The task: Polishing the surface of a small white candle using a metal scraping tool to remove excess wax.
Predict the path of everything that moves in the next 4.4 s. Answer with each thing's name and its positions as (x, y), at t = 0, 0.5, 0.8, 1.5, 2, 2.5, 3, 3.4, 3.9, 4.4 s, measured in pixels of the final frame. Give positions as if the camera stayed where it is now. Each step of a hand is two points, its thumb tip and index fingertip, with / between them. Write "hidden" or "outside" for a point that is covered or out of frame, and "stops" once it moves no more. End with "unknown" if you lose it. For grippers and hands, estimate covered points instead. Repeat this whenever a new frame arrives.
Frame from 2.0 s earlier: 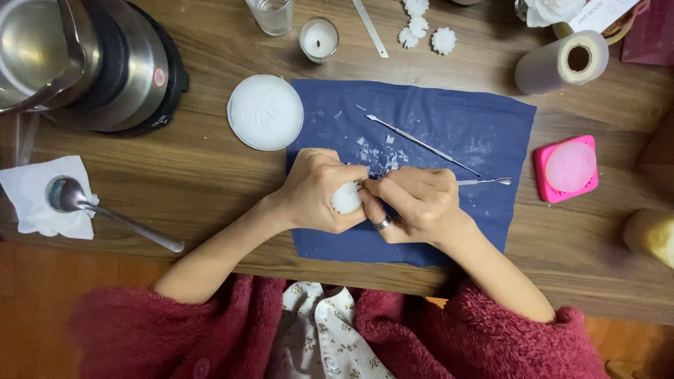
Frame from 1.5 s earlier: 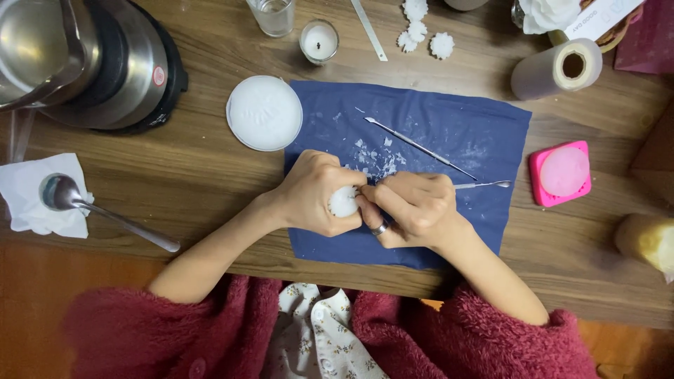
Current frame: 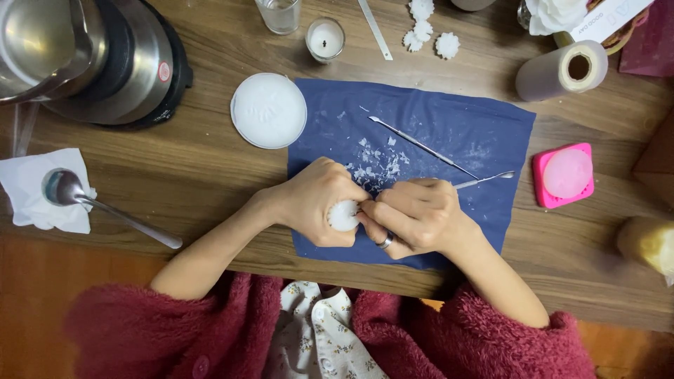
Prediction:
small white flower-shaped candle: (343, 215) (342, 215) (349, 207) (341, 176) (348, 177) (346, 178) (342, 176) (344, 177) stops
double-ended metal scraping tool: (459, 186) (456, 176) (477, 165) (430, 188) (398, 203) (493, 190) (484, 201) (476, 208) (467, 212) (465, 215)
left hand: (358, 227)/(336, 220) (358, 228)/(336, 219) (365, 218)/(357, 209) (371, 188)/(361, 168) (370, 179)/(366, 171) (374, 190)/(361, 171) (359, 173)/(354, 164) (361, 174)/(359, 167) (360, 174)/(359, 170) (361, 180)/(356, 179)
right hand: (365, 215)/(370, 215) (366, 215)/(377, 216) (383, 222)/(390, 214) (372, 189)/(375, 182) (380, 166)/(378, 161) (399, 170)/(400, 172) (380, 179)/(371, 171) (380, 180)/(372, 177) (378, 181)/(370, 180) (380, 191)/(369, 183)

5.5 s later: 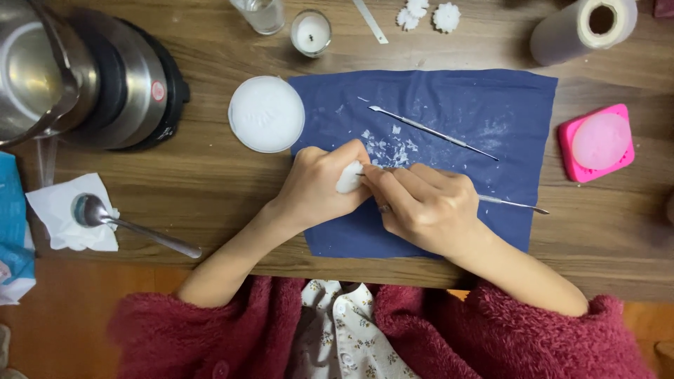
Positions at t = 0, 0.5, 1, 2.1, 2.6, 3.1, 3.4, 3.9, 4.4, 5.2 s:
small white flower-shaped candle: (350, 177) (348, 178) (348, 180) (345, 183) (344, 187) (343, 191) (343, 193) (344, 189) (346, 171) (358, 183)
double-ended metal scraping tool: (482, 198) (475, 201) (474, 201) (463, 203) (458, 202) (454, 199) (454, 197) (454, 185) (477, 156) (493, 200)
left hand: (371, 175)/(363, 173) (367, 174)/(362, 177) (366, 178)/(358, 180) (365, 188)/(354, 189) (363, 197)/(353, 195) (360, 203)/(352, 201) (357, 204)/(348, 203) (358, 202)/(352, 201) (362, 187)/(355, 155) (374, 177)/(377, 162)
right hand: (390, 186)/(376, 177) (384, 189)/(375, 185) (390, 191)/(372, 182) (380, 197)/(368, 184) (376, 200)/(368, 188) (373, 201)/(364, 191) (373, 203)/(365, 193) (371, 197)/(365, 190) (381, 178)/(391, 175) (392, 186)/(387, 182)

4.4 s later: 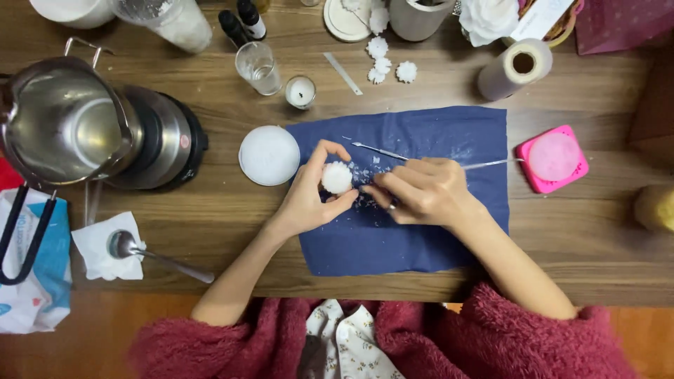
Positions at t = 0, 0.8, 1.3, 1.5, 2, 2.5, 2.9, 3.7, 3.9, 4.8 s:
small white flower-shaped candle: (337, 178) (349, 191) (359, 195) (363, 198) (364, 198) (363, 200) stops
double-ended metal scraping tool: (467, 167) (481, 212) (479, 216) (479, 219) (479, 220) (474, 218) (472, 218) (468, 218) stops
left hand: (353, 194)/(347, 162) (365, 185)/(368, 171) (373, 186)/(370, 183) (378, 190)/(373, 187) (376, 186)/(370, 188) (376, 191)/(372, 192) (375, 195)/(373, 191) (370, 196)/(379, 182) (370, 197)/(374, 188) (369, 198)/(365, 197)
right hand: (372, 187)/(381, 184) (382, 195)/(378, 191) (388, 195)/(380, 193) (386, 199)/(381, 195) (388, 195)/(383, 195) (383, 196)/(384, 200) stops

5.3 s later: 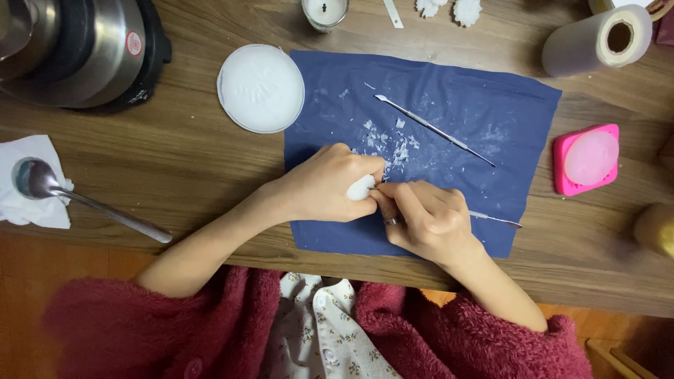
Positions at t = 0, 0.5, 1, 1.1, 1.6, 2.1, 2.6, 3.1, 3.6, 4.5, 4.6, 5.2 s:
small white flower-shaped candle: (360, 188) (357, 191) (356, 194) (355, 194) (354, 195) (353, 197) (344, 151) (353, 157) (350, 157) (367, 175) (368, 179) (375, 174)
double-ended metal scraping tool: (473, 214) (471, 216) (469, 216) (469, 216) (467, 215) (466, 210) (502, 191) (510, 195) (474, 192) (415, 188) (506, 209) (512, 201)
left hand: (372, 192)/(367, 189) (369, 200)/(367, 198) (367, 204)/(363, 203) (367, 205)/(364, 204) (364, 210)/(362, 208) (360, 212)/(358, 210) (377, 157)/(372, 148) (365, 163)/(375, 152) (359, 170)/(372, 158) (386, 176)/(387, 168) (388, 180)/(388, 169) (390, 180)/(395, 162)
right hand: (383, 188)/(387, 195) (381, 192)/(383, 201) (378, 197)/(380, 204) (378, 197)/(381, 205) (375, 200)/(380, 207) (371, 202)/(378, 207) (390, 188)/(402, 186) (403, 189)/(408, 185) (466, 297)/(470, 288) (418, 189)/(411, 184) (411, 189)/(399, 180) (412, 173)/(407, 178)

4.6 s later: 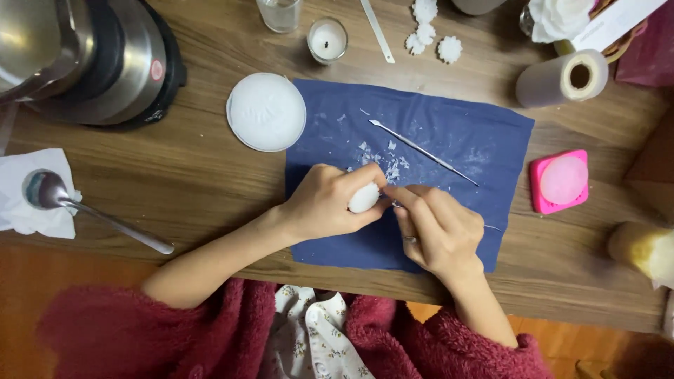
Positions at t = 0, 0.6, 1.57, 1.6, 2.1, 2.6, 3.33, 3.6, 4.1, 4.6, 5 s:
small white flower-shaped candle: (363, 197) (370, 192) (367, 197) (368, 197) (367, 204) (364, 206) (360, 206) (359, 207) (357, 211) (354, 215) (353, 217)
double-ended metal scraping tool: (488, 226) (493, 219) (476, 239) (475, 239) (473, 243) (471, 242) (466, 241) (464, 240) (461, 240) (458, 243) (455, 243)
left hand: (382, 198)/(382, 188) (384, 199)/(389, 182) (378, 186)/(378, 185) (378, 186)/(378, 185) (384, 196)/(378, 194) (372, 206)/(391, 184) (367, 211)/(372, 204) (365, 213)/(367, 207) (361, 222)/(366, 214) (356, 229)/(361, 218) (354, 234)/(358, 221)
right hand: (403, 207)/(392, 198) (404, 192)/(399, 196) (393, 196)/(387, 198) (393, 197)/(387, 198) (393, 201)/(388, 205) (390, 206)/(387, 210) (386, 208)/(383, 212) (384, 209)/(383, 214) (384, 212)/(380, 220) (388, 218)/(376, 224) (386, 223)/(374, 226)

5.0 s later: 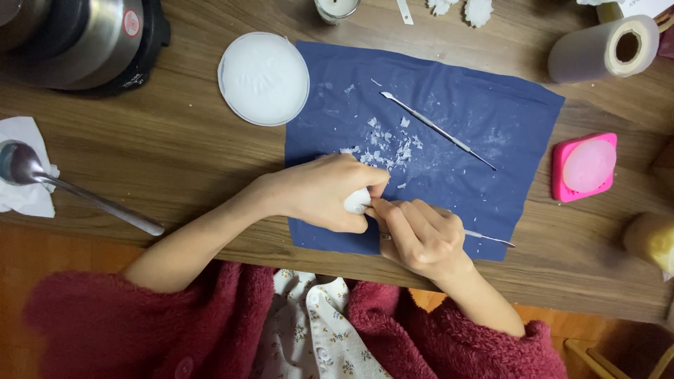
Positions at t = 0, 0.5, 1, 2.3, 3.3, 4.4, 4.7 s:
small white flower-shaped candle: (357, 201) (355, 205) (353, 211) (373, 165) (371, 182) (371, 192) (368, 195)
double-ended metal scraping tool: (469, 233) (466, 235) (461, 235) (518, 216) (507, 223) (495, 229) (490, 227)
left hand: (358, 220)/(363, 205) (354, 221)/(359, 216) (352, 227)/(354, 225) (387, 183)/(392, 153) (394, 176)/(392, 169) (386, 184)/(386, 179) (382, 194)/(383, 189)
right hand: (394, 209)/(380, 211) (390, 216)/(379, 213) (384, 220)/(377, 217) (418, 170)/(421, 179) (412, 178)/(407, 188) (403, 186)/(399, 192) (399, 189)/(397, 196)

